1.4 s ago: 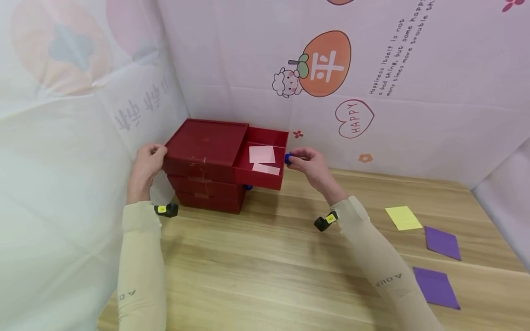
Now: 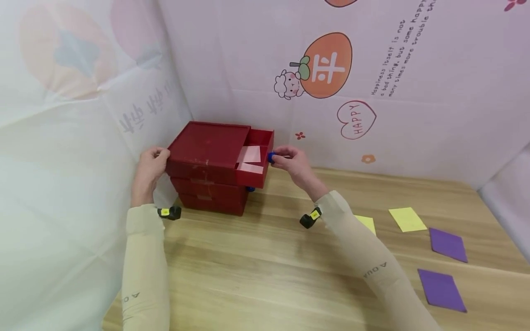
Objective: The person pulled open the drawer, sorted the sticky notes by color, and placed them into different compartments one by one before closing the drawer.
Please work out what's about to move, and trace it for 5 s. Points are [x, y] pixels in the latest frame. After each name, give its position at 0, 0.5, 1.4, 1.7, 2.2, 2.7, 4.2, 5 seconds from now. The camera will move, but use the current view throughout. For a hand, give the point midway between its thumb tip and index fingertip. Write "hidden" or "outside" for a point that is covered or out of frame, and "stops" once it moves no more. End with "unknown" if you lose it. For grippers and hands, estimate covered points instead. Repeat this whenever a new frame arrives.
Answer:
red drawer with blue knob: [256, 158] [252, 157] [248, 155] stops
right hand: [278, 154] [271, 153] [259, 152] [257, 152] [254, 152] [258, 147] [254, 169] [269, 170]

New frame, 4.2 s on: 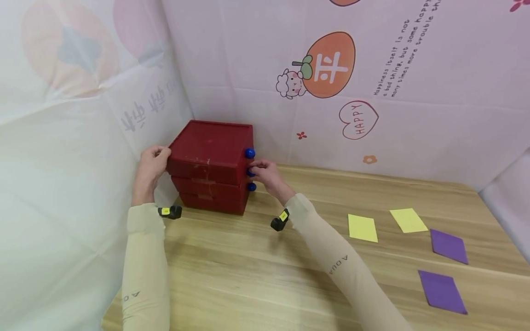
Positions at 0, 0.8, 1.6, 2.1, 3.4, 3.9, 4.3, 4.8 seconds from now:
red drawer with blue knob: [248, 172] [254, 175] [258, 176] [261, 176] [267, 178] stops
right hand: [255, 168] [270, 170] [280, 172] [285, 173] [299, 177] [311, 176] [325, 184] [342, 194]

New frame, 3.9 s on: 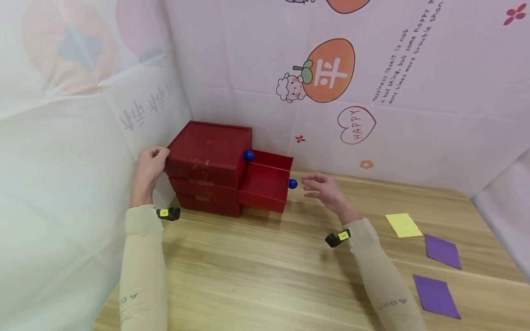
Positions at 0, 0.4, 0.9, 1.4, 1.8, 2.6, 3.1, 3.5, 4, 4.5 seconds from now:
right hand: [309, 179] [322, 187] [339, 198] [348, 210] [350, 217] [352, 220] [354, 219] [353, 220] [354, 219] [353, 210]

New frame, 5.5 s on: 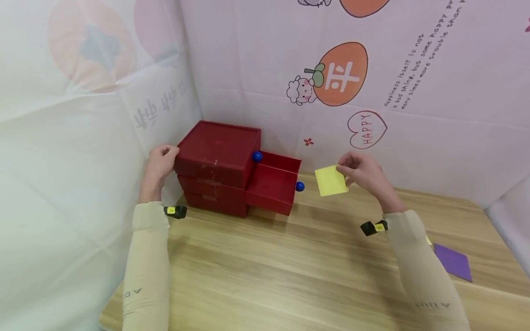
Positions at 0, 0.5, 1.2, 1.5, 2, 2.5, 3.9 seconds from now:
yellow sticky note: [331, 180] [310, 160] [282, 165] [281, 169] [277, 173] stops
right hand: [343, 168] [323, 147] [294, 152] [292, 156] [291, 157] [295, 154] [364, 185]

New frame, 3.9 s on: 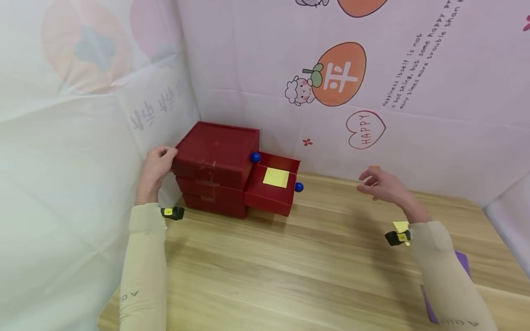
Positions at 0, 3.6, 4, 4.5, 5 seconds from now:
yellow sticky note: [402, 228] [399, 234] [398, 233] [393, 222] [379, 198]
right hand: [363, 185] [411, 228] [410, 229] [404, 215] [393, 194]

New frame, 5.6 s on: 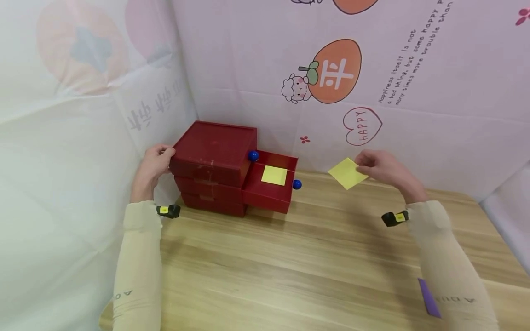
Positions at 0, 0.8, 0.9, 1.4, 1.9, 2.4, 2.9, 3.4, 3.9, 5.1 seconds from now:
yellow sticky note: [348, 173] [309, 162] [304, 161] [280, 171] [267, 187] stops
right hand: [362, 168] [321, 155] [316, 154] [289, 164] [274, 180] [271, 180] [279, 166] [305, 162] [305, 178] [302, 181]

